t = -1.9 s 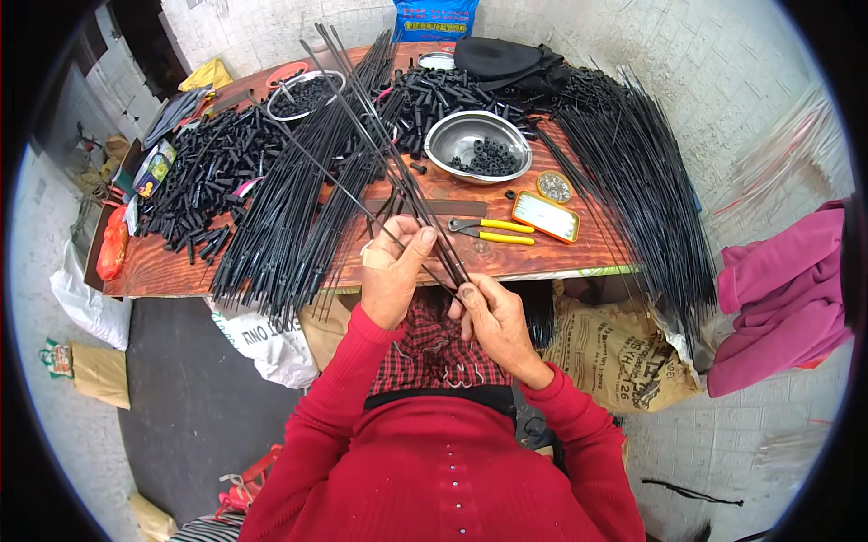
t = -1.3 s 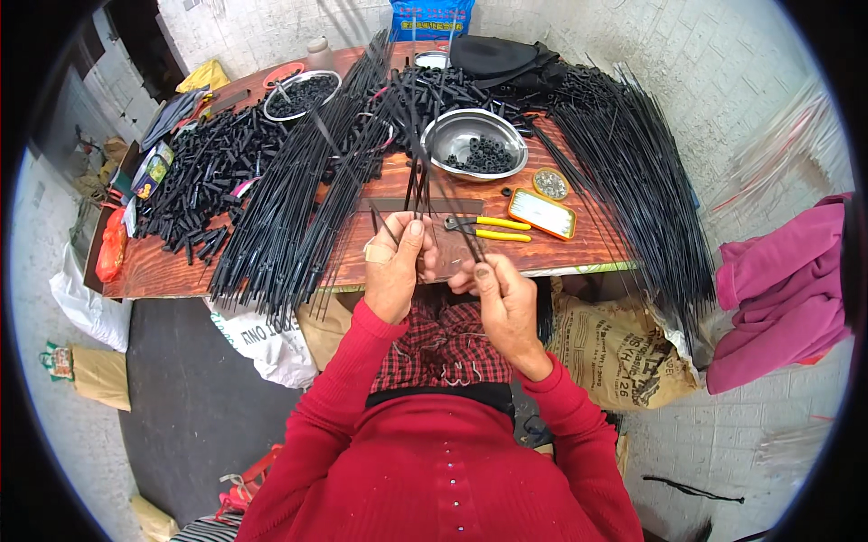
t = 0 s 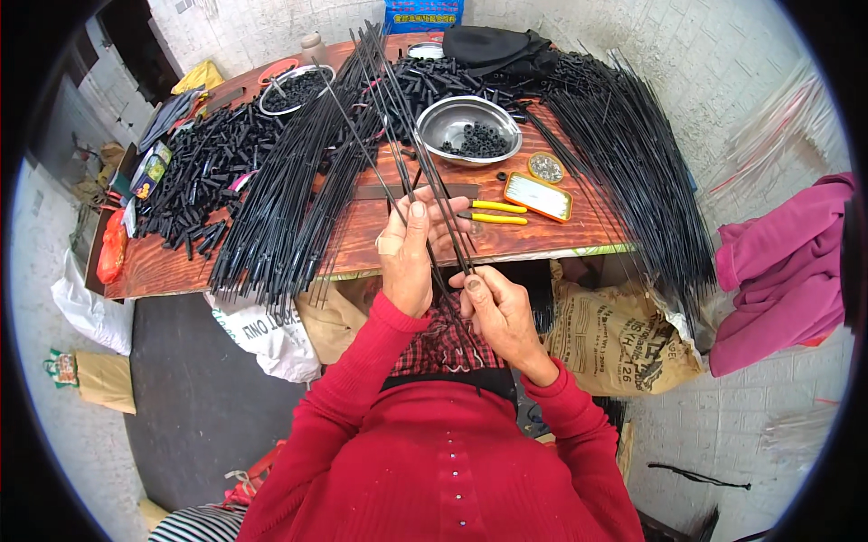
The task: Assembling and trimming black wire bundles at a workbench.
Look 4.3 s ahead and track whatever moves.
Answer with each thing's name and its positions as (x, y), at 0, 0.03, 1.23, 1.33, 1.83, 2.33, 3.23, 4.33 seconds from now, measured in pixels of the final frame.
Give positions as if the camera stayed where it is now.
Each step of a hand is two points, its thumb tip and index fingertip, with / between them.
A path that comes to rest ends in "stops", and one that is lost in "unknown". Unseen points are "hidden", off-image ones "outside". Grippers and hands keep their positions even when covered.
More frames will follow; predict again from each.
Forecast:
bundle of black umbrella ribs: (423, 196) (424, 196) (416, 195) (415, 196) (392, 191) (397, 182) (387, 191) (389, 209)
black hinged umbrella rib: hidden hidden hidden hidden hidden (574, 166) (569, 158) (474, 161)
left hand: (418, 200)/(436, 195) (418, 200)/(436, 195) (422, 201)/(433, 207) (419, 202)/(434, 204) (395, 198)/(415, 192) (391, 191)/(413, 184) (390, 202)/(409, 194) (401, 222)/(419, 216)
right hand: (471, 279)/(458, 281) (470, 279)/(458, 282) (462, 280)/(449, 282) (459, 281)/(446, 284) (458, 280)/(452, 284) (600, 220)/(608, 221) (601, 211)/(608, 212) (536, 281)/(533, 279)

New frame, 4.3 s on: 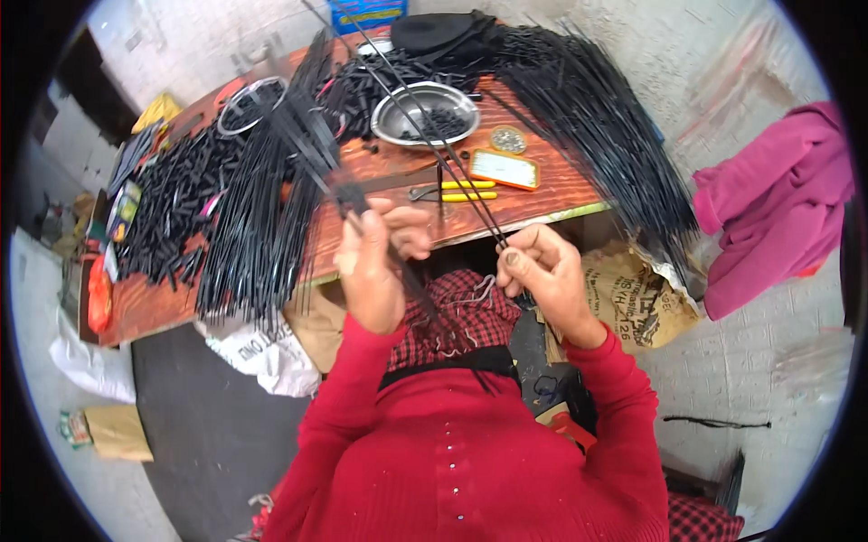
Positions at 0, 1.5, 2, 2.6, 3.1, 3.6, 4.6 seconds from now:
bundle of black umbrella ribs: (353, 203) (429, 263) (418, 280) (420, 280) (406, 248) (416, 198) (312, 202)
left hand: (366, 213)/(384, 205) (394, 270)/(375, 220) (418, 269)/(433, 237) (437, 294)/(451, 260) (427, 306)/(436, 300) (418, 270)/(430, 262) (349, 157)/(357, 156)
right hand: (510, 250)/(507, 249) (463, 298)/(455, 317) (454, 308)/(432, 328) (434, 288)/(414, 312) (429, 279)/(416, 300) (428, 216)/(412, 242) (395, 274)/(389, 274)

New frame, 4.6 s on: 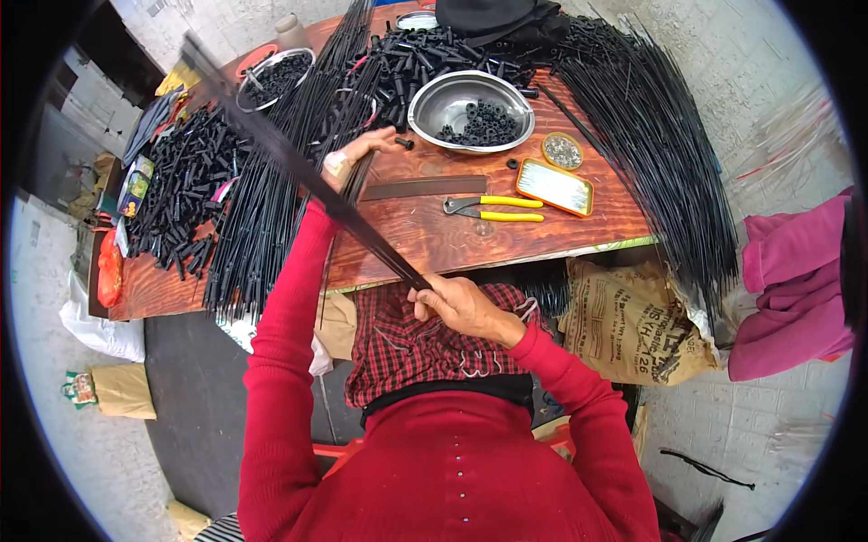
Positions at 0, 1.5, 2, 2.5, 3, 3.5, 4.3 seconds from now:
bundle of black umbrella ribs: (332, 203) (400, 256) (406, 259) (405, 252) (395, 248) (383, 245) (382, 249)
left hand: (379, 152)/(389, 151) (419, 289)/(434, 221) (417, 284)/(437, 229) (422, 278)/(433, 223) (414, 298)/(428, 229) (380, 263)/(394, 227) (385, 262)/(392, 244)
right hand: (421, 294)/(413, 292) (424, 292)/(421, 282) (430, 300)/(434, 279) (401, 285)/(397, 244) (379, 279)/(373, 257) (386, 270)/(395, 254) (397, 288)/(396, 254)

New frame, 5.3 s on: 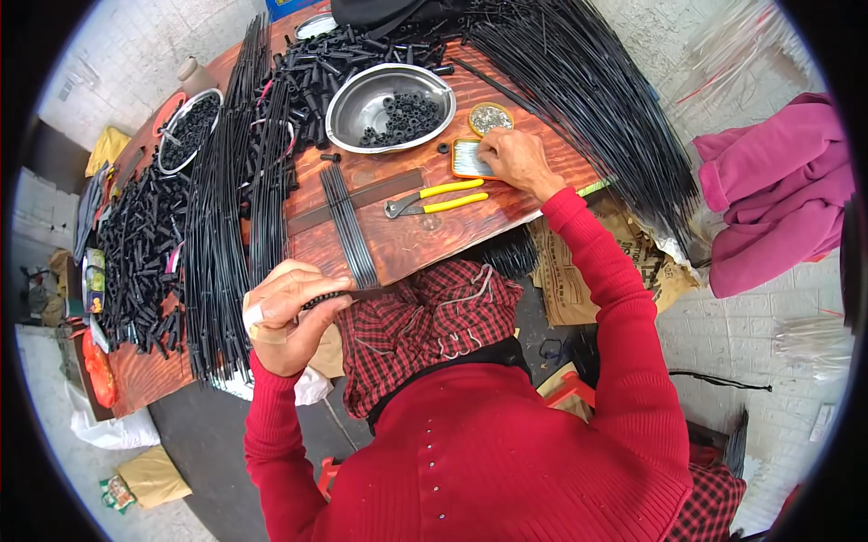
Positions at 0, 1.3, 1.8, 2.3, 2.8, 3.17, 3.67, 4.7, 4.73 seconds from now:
bundle of black umbrella ribs: (346, 278) (335, 281) (341, 284) (343, 281) (341, 282) (350, 270) (337, 229) (328, 212) (327, 212)
thin silver wire: hidden (353, 268) (358, 277) (360, 276) (348, 281) (335, 293) (318, 308) (294, 321) (294, 321)
left hand: (345, 304)/(343, 282) (352, 292)/(348, 271) (362, 294)/(354, 274) (363, 291)/(354, 269) (364, 291)/(362, 267) (371, 286)/(371, 260) (391, 283)/(392, 247) (365, 262)/(355, 229) (366, 262)/(354, 230)
right hand: (487, 153)/(488, 152) (398, 257)/(361, 261) (395, 269)/(360, 269) (383, 268)/(362, 266) (363, 286)/(349, 270) (346, 290)/(323, 266) (340, 306)/(328, 295) (318, 322)/(310, 302) (318, 322)/(311, 302)

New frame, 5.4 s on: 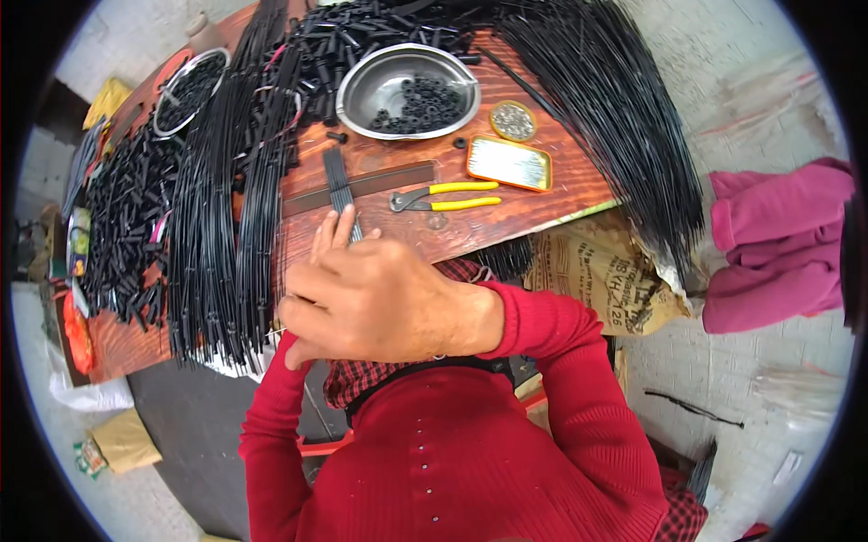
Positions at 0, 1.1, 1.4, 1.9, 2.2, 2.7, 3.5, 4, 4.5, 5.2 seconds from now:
bundle of black umbrella ribs: (340, 192) (352, 250) (353, 251) (349, 265) (346, 269) stops
thin silver wire: hidden (337, 331) (344, 333) (335, 359) (346, 385) (353, 396) stops
thin silver wire: hidden hidden (503, 157) (346, 162) (338, 157) stops
left hand: (377, 266)/(374, 226) (376, 291)/(372, 234) (372, 287)/(371, 233) (345, 274)/(366, 241) stops
right hand: (308, 340)/(323, 302) (520, 162)/(522, 159) (521, 153)/(522, 149) (366, 163)/(359, 159) (360, 157)/(350, 154) (360, 152)/(347, 149) (348, 152)/(347, 149) (350, 152)/(343, 147) (349, 149)/(338, 145) (351, 153)/(334, 149)

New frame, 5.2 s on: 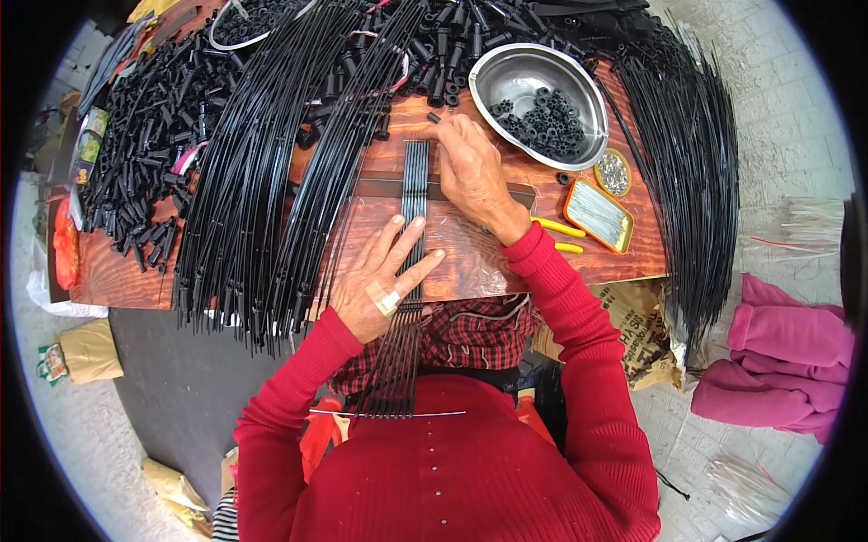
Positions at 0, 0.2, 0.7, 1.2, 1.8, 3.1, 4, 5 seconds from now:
bundle of black umbrella ribs: (410, 280) (410, 280) (409, 313) (406, 320) (408, 317) hidden hidden hidden
thin silver wire: (388, 416) (389, 413) (392, 446) (373, 448) (370, 452) hidden hidden hidden
left hand: (401, 277)/(442, 251) (400, 277)/(443, 251) (429, 327)/(445, 278) stops
right hand: (450, 146)/(433, 135) (439, 146)/(415, 129) (592, 209)/(584, 195) (597, 214)/(601, 212) (602, 210)/(605, 208) (482, 172)/(450, 161) (465, 167)/(446, 162) (464, 166)/(445, 160)

